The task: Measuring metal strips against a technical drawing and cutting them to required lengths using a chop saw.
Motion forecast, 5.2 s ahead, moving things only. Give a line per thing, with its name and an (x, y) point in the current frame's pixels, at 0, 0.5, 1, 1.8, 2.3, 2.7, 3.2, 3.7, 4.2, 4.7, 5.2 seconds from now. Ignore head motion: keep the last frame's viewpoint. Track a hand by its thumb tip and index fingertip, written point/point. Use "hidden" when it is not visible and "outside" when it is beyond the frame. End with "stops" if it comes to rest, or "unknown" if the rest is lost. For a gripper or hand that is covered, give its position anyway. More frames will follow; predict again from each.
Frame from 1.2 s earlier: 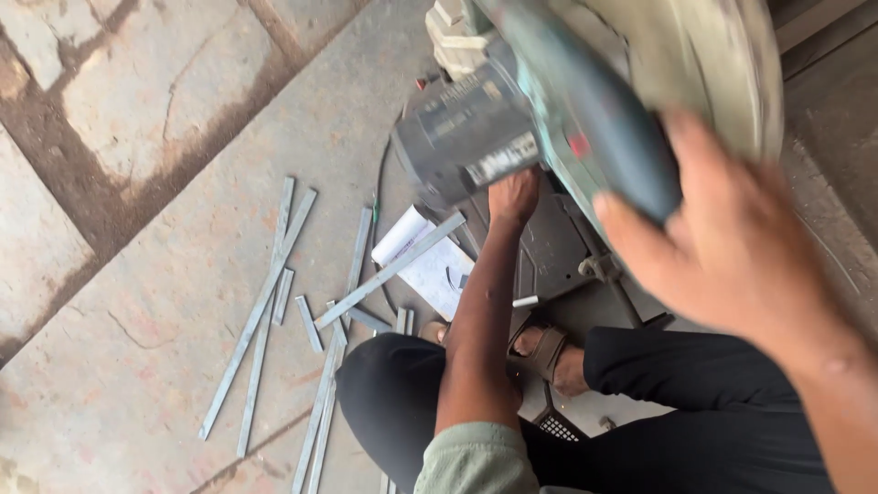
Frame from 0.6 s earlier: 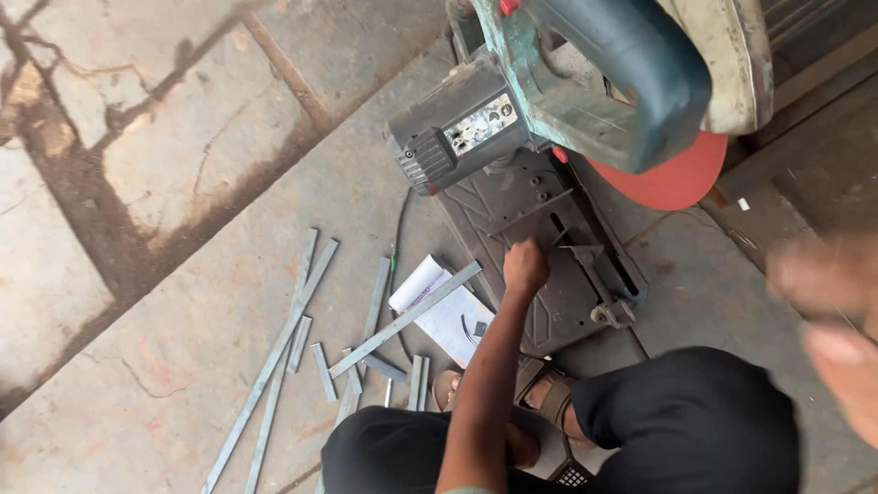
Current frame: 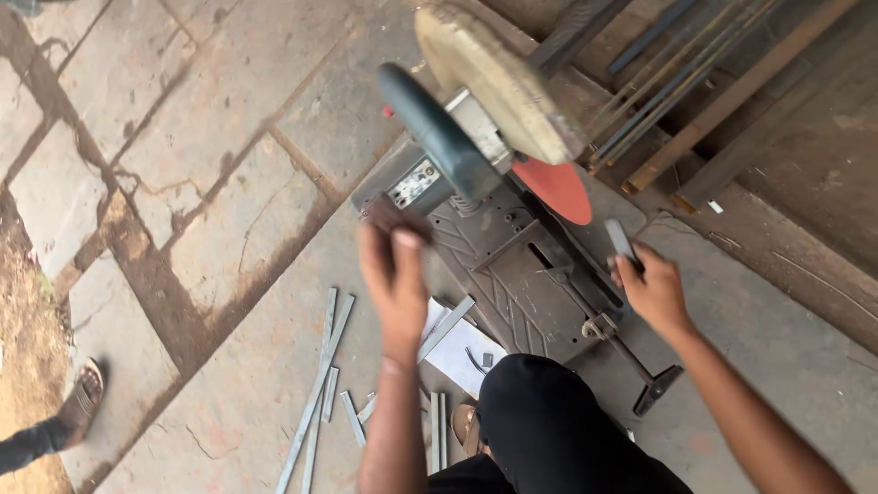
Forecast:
chop saw head with handle and red disc: (473, 137) (474, 136) (467, 140) (456, 128) (451, 137) (452, 143) (449, 142) (473, 167) stops
short flat metal piece: (621, 244) (595, 239) (587, 229) (652, 259) (576, 213) (574, 203) (586, 215) (630, 253) (562, 336) (513, 360) (494, 360)
short flat metal piece: (397, 401) (397, 401) (397, 401) (397, 401) (397, 401) (397, 401) (397, 401) (397, 401) (397, 401) (403, 417) (418, 395)
left hand: (425, 232)/(411, 208) (447, 130)/(361, 77) (445, 132)/(368, 79) (433, 136)/(360, 81) (425, 138)/(365, 96) (427, 144)/(370, 94) (429, 144)/(375, 94) (389, 225)/(346, 180) (408, 418)/(402, 416) (443, 408)/(435, 413) (481, 376)/(472, 364)
right hand: (618, 261)/(612, 258) (597, 246)/(593, 235) (594, 238)/(591, 249) (643, 271)/(629, 276) (591, 213)/(586, 210) (618, 197)/(608, 215) (594, 231)/(590, 223) (623, 268)/(622, 257) (564, 342)/(566, 328) (508, 362)/(508, 349) (496, 364)/(491, 342)

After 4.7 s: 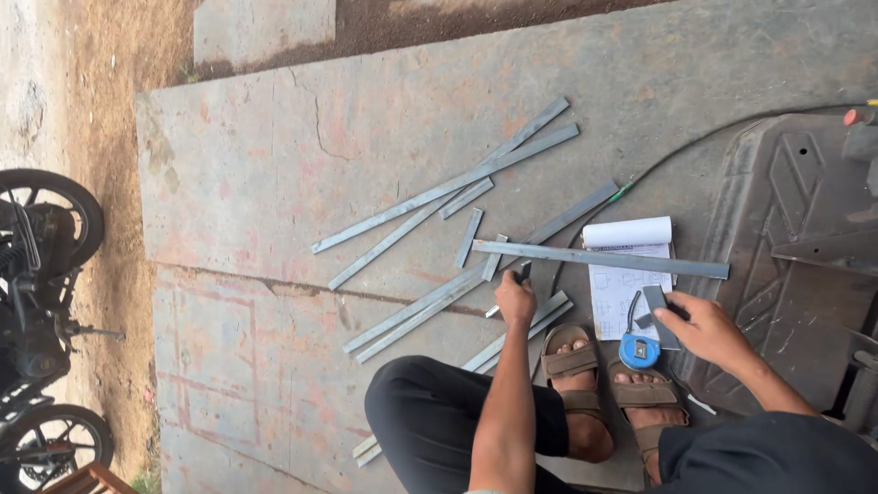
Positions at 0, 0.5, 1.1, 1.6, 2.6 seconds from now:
short flat metal piece: (660, 314) (639, 297) (644, 302) (645, 302) (641, 324)
short flat metal piece: (523, 273) (618, 296) (625, 300) (624, 300) (512, 267)
left hand: (528, 280)/(516, 277) (630, 306)/(625, 285) (636, 310)/(628, 290) (637, 309)/(626, 289) (527, 275)/(511, 265)
right hand: (658, 313)/(660, 299) (642, 304)/(649, 278) (646, 309)/(645, 285) (645, 308)/(646, 284) (641, 322)/(649, 298)

